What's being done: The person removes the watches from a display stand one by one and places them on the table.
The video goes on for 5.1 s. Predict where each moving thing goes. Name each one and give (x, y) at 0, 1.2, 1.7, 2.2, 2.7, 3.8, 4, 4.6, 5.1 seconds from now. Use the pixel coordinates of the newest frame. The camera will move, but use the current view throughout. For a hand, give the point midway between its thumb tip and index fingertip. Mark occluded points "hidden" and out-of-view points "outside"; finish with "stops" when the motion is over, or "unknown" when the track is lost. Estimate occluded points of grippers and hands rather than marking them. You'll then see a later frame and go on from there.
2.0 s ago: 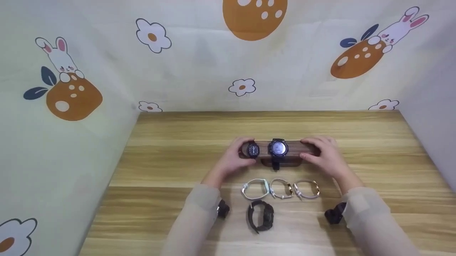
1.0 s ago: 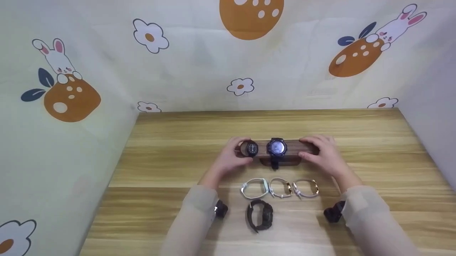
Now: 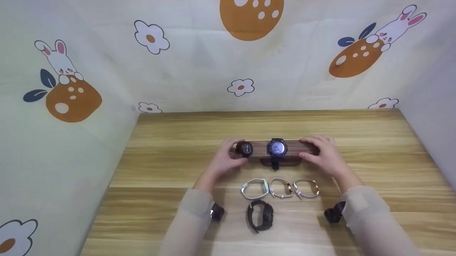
small black round-faced watch: (245, 149) (243, 159) (247, 162) (253, 167) (259, 172) (275, 176) (277, 180) (285, 189) (288, 195)
left hand: (242, 152) (242, 163) (245, 166) (251, 171) (256, 176) (274, 180) (276, 184) (285, 193) (288, 199)

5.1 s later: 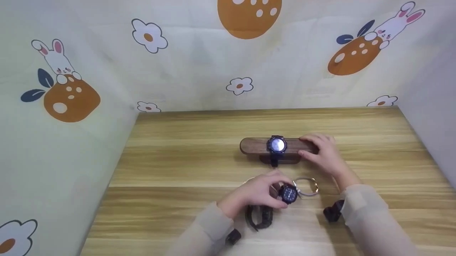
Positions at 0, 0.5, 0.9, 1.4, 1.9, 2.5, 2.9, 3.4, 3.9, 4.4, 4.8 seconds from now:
small black round-faced watch: (287, 193) (289, 198) (291, 201) (292, 204) (293, 205) (293, 208) (295, 214) stops
left hand: (288, 197) (289, 202) (291, 204) (292, 209) (293, 209) (292, 211) (291, 211) (290, 208) (293, 207) (294, 205) (292, 197)

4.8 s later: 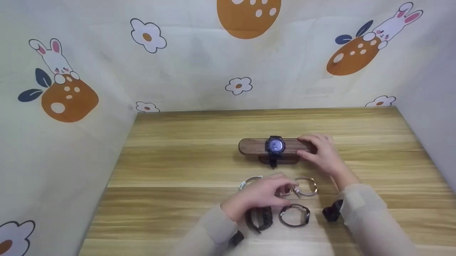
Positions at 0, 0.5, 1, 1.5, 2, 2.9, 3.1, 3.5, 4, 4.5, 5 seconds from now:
left hand: (292, 197) (287, 190) (282, 183) (281, 173) (277, 163) (273, 152) (272, 150) (272, 149) (270, 149) (275, 147) (271, 147)

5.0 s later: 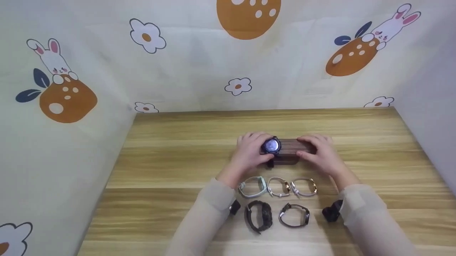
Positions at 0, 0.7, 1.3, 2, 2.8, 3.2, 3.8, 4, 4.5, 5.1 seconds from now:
large black sports watch: (271, 146) (265, 146) (259, 145) (256, 145) (250, 147) (250, 147) (247, 147) (244, 148) (239, 147) (258, 152)
left hand: (270, 147) (263, 147) (257, 147) (254, 148) (249, 149) (247, 149) (243, 151) (241, 151) (238, 150) (255, 155)

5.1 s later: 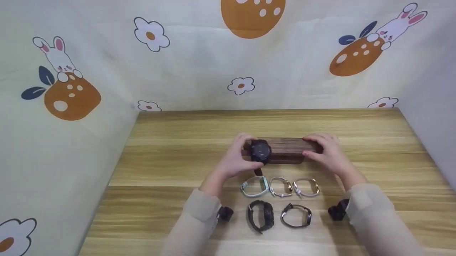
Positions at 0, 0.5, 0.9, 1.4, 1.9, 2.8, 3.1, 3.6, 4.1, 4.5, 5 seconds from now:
large black sports watch: (260, 151) (270, 158) (275, 162) (285, 168) (295, 174) (306, 190) (308, 191) (315, 199) (323, 200) (326, 202) (320, 206)
left hand: (258, 154) (268, 161) (273, 164) (281, 170) (291, 178) (302, 192) (304, 194) (311, 200) (317, 202) (320, 204) (316, 208)

